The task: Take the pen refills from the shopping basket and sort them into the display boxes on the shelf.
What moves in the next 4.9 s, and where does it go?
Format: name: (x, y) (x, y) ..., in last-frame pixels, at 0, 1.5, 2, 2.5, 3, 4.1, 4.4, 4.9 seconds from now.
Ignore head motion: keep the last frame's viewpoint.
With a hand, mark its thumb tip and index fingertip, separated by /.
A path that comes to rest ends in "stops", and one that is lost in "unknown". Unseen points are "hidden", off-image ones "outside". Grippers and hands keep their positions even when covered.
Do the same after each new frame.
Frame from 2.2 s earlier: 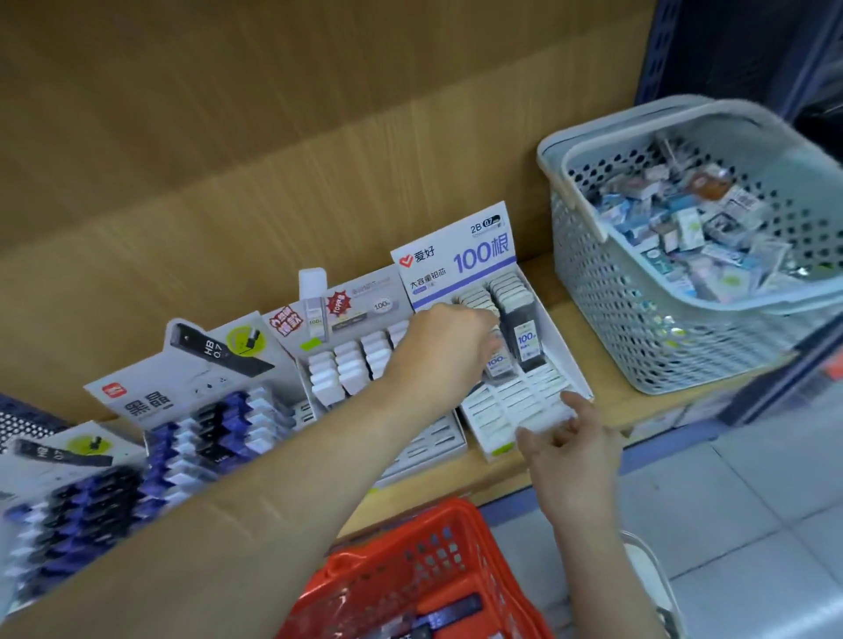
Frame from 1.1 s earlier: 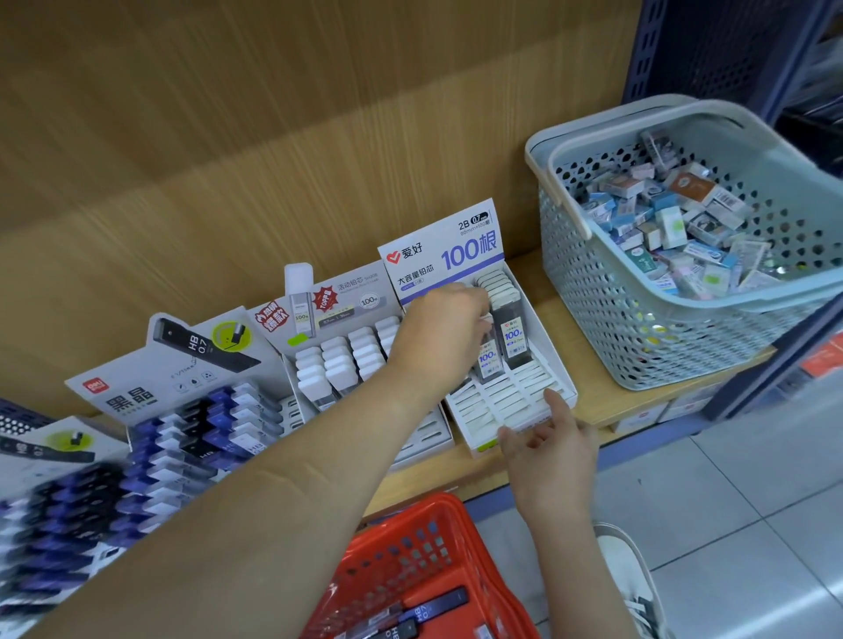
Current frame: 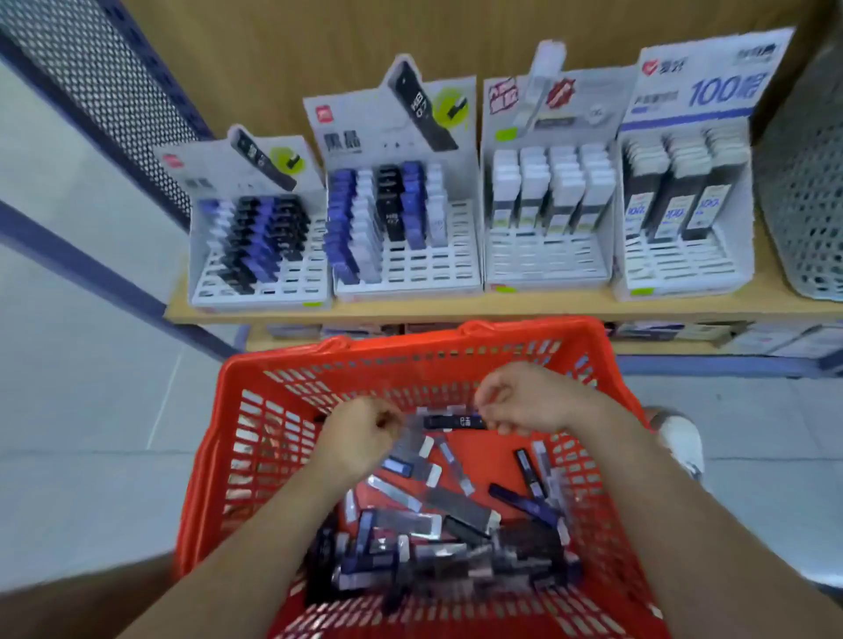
slim blue HB refill case: hidden (393, 453) (424, 485) (417, 388) (280, 314) (383, 263) (382, 252) (403, 212)
slim pale grey HB refill case: hidden hidden (383, 526) (342, 534) (354, 440) (450, 243) (445, 239) (495, 252)
wide clear refill case with blue 100 label: hidden (403, 425) (440, 447) (441, 406) (467, 395) (459, 354) (452, 339) (477, 333)
slim blue HB refill case: hidden hidden (454, 421) (469, 369) (444, 408) (494, 274) (485, 269) (522, 279)
left hand: (387, 426)/(406, 427) (408, 438)/(411, 446) (443, 443)/(445, 442) (437, 409)/(437, 458) (309, 299)/(351, 342) (365, 269)/(395, 245) (372, 257)/(403, 230) (390, 197)/(395, 186)
right hand: (485, 409)/(475, 409) (451, 460)/(448, 457) (400, 429)/(402, 428) (417, 348)/(411, 372) (418, 358)/(422, 349) (435, 261)/(430, 265) (425, 255)/(424, 260) (471, 260)/(475, 266)

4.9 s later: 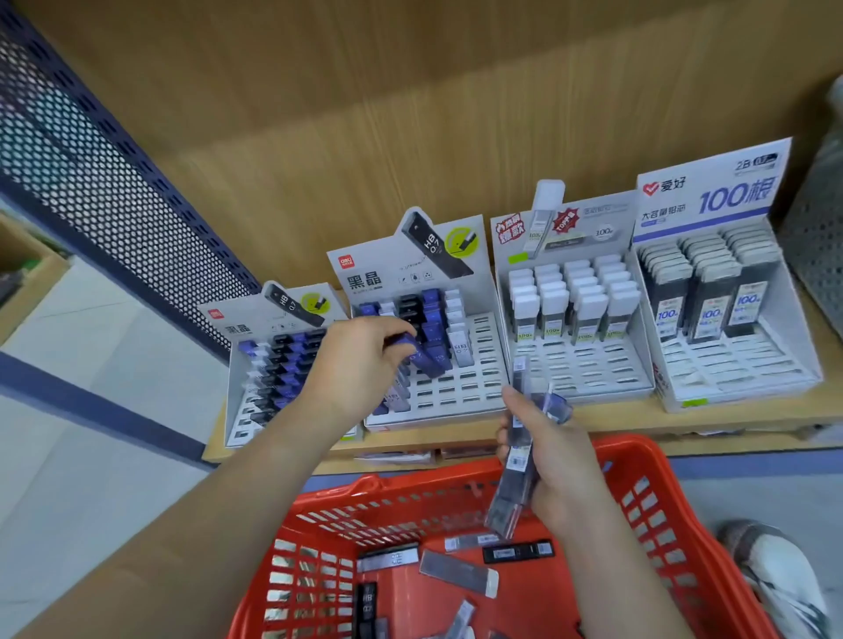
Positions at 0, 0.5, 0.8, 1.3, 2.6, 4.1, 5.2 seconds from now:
slim blue HB refill case: (421, 356) (441, 358) stops
slim pale grey HB refill case: (520, 382) (505, 384) (508, 376) (480, 364) (470, 357) hidden hidden
wide clear refill case with blue 100 label: (514, 474) (506, 479) (507, 477) (507, 459) (527, 412) (733, 285) (780, 302)
wide clear refill case with blue 100 label: hidden hidden hidden hidden (515, 439) (729, 418) (741, 412)
slim pale grey HB refill case: hidden hidden hidden hidden (554, 446) (747, 438) (758, 453)
slim blue HB refill case: (555, 410) (545, 412) (549, 409) (536, 401) (583, 402) (802, 398) (802, 422)
left hand: (409, 338)/(413, 325) (436, 348)/(430, 334) (432, 349)/(434, 340) (459, 334)/(460, 324) (462, 344)/(464, 342) (717, 249)/(725, 248) (815, 260)/(808, 254)
right hand: (496, 393)/(502, 397) (490, 389)/(494, 399) (497, 386)/(493, 393) (471, 388)/(478, 404) (545, 381)/(535, 367) (749, 374)/(751, 342) (764, 380)/(736, 356)

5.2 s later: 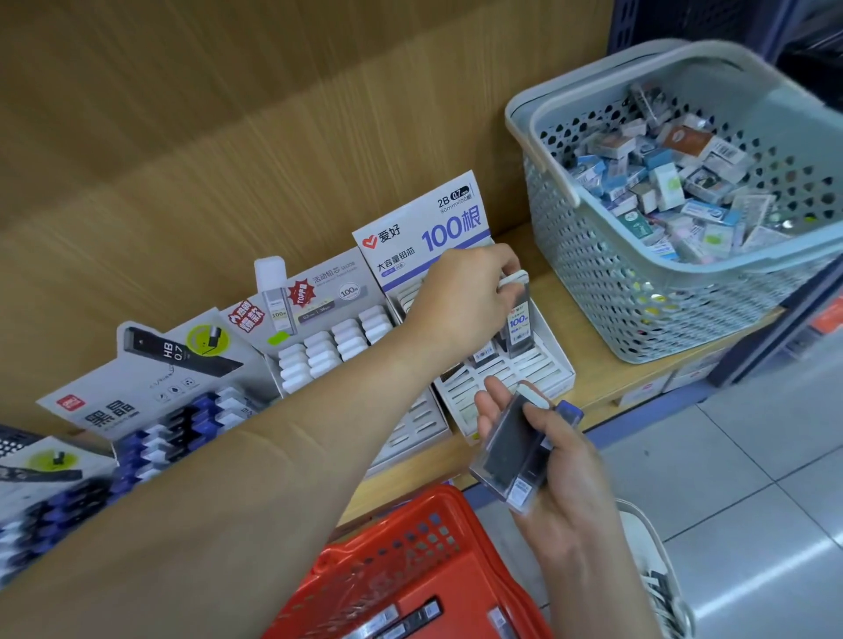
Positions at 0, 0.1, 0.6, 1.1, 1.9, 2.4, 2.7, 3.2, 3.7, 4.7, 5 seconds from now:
wide clear refill case with blue 100 label: (508, 439) (505, 441) (499, 446) (505, 428) (457, 394) (483, 423) (455, 435) (472, 335) (483, 342) stops
slim pale grey HB refill case: (528, 477) (526, 479) (519, 484) (518, 464) (508, 480) (503, 489) (502, 482) (538, 423) (544, 411) (403, 387) (293, 501)
slim blue HB refill case: (555, 432) (554, 431) (546, 433) (564, 425) (536, 420) (530, 421) (511, 421) (569, 440) (560, 451) (487, 430) (372, 461)
left hand: (522, 277)/(519, 271) (520, 276)/(511, 267) (516, 287)/(506, 289) (489, 299)/(492, 305) (423, 404)/(461, 370) (415, 398)/(471, 370) (467, 369)/(469, 362) (467, 310)/(465, 300) (480, 299)/(479, 285) (365, 430)/(349, 435) (280, 557)/(229, 516)
right hand: (516, 403)/(497, 380) (515, 400)/(492, 382) (504, 403)/(481, 388) (529, 382)/(513, 375) (509, 366)/(485, 364) (470, 391)/(453, 386) (443, 410)/(440, 414) (546, 406)/(558, 377) (553, 386)/(529, 379) (415, 388)/(396, 383) (247, 471)/(223, 489)

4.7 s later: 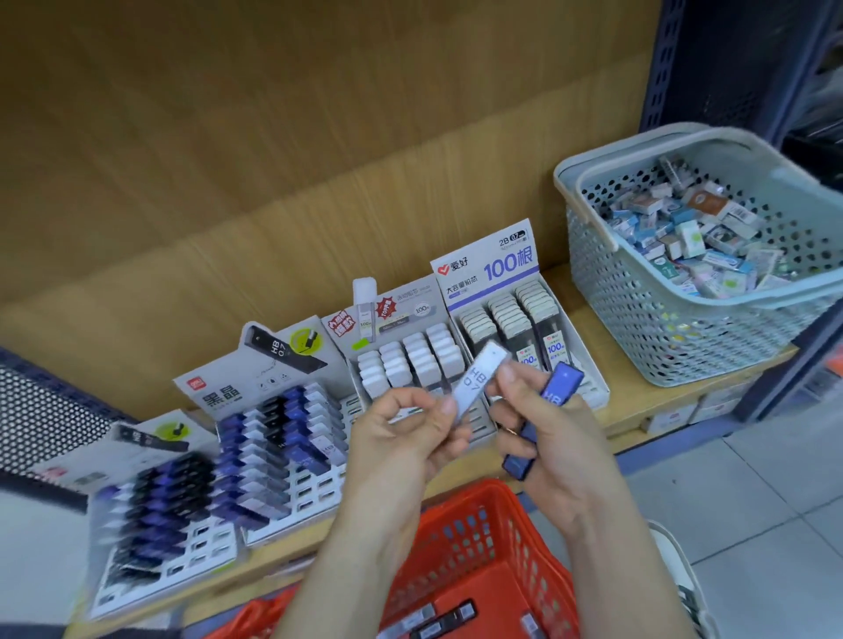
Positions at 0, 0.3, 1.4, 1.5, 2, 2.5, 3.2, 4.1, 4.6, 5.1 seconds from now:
slim pale grey HB refill case: (476, 382) (393, 460) (326, 464) (333, 461) stops
slim blue HB refill case: (543, 420) (455, 433) (424, 474) (423, 472) (397, 463) (290, 468) (316, 467) (319, 458) stops
left hand: (457, 405)/(443, 409) (401, 486)/(364, 454) (294, 462)/(300, 460) (292, 470)/(305, 468) (311, 441)/(318, 454) (250, 468)/(248, 452) (290, 476)/(302, 464) outside outside outside
right hand: (496, 376)/(479, 373) (374, 425)/(366, 431) (393, 460)/(372, 462) (396, 464)/(372, 463) (374, 474)/(368, 461) (374, 493)/(363, 483) (379, 513)/(370, 468) outside outside outside

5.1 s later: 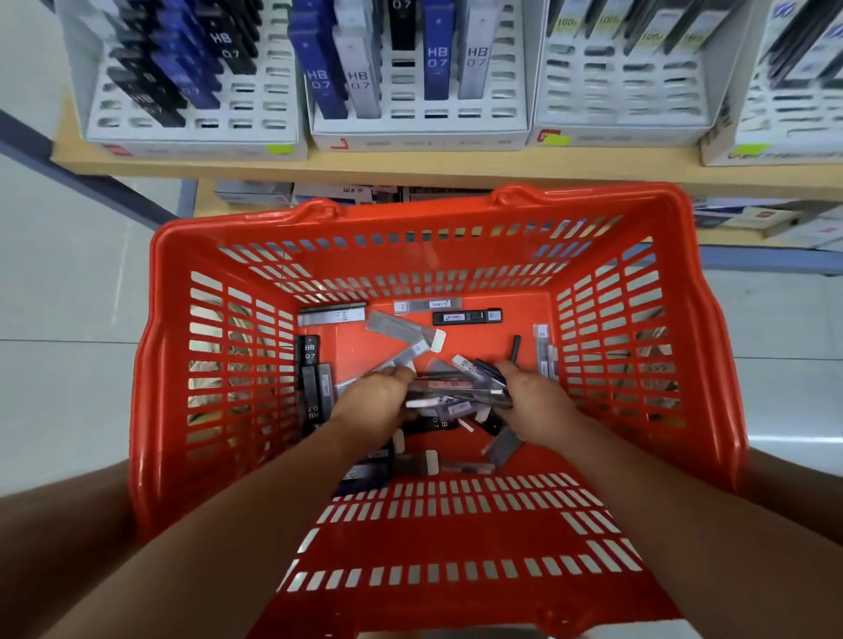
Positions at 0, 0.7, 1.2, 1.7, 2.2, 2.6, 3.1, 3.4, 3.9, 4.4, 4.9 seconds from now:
white-capped refill case with green label: hidden (346, 334) (346, 288) (243, 136) hidden outside outside outside outside outside outside
slim pale grey HB refill case: hidden (378, 335) (390, 281) outside hidden hidden (831, 11) (827, 82) (758, 113) (752, 89) (678, 60)
wide clear refill case with blue 100 label: hidden (417, 344) (453, 283) outside hidden hidden outside outside (804, 100) (808, 78) (778, 85)
wide clear refill case with white cap: hidden hidden (437, 320) (519, 216) hidden (433, 250) (773, 110) (768, 156) (723, 166) stops
left hand: (416, 408)/(415, 377) (370, 363)/(372, 361) (375, 310)/(397, 324) outside unknown
right hand: (499, 408)/(491, 367) (423, 345)/(460, 342) (396, 300)/(393, 289) (398, 65)/(419, 38) unknown

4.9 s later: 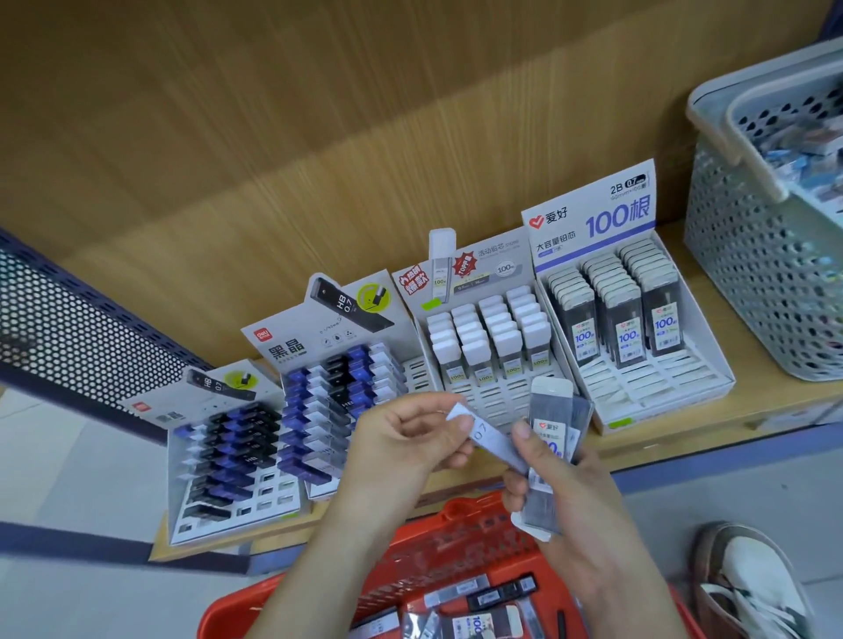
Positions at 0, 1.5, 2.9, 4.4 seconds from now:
slim pale grey HB refill case: (489, 439) (401, 438) (400, 422) (400, 422)
wide clear refill case with blue 100 label: (548, 448) (492, 464) (273, 553) (288, 417)
wide clear refill case with white cap: (540, 507) (512, 474) (302, 539) (404, 479)
small translucent refill tube: (578, 424) (536, 438) (132, 487) hidden
left hand: (469, 422)/(468, 405) (386, 437)/(388, 432) (86, 492)/(106, 471) (243, 382)/(255, 380)
right hand: (498, 419)/(508, 432) (482, 441)/(466, 437) (257, 543)/(270, 526) (376, 457)/(373, 444)

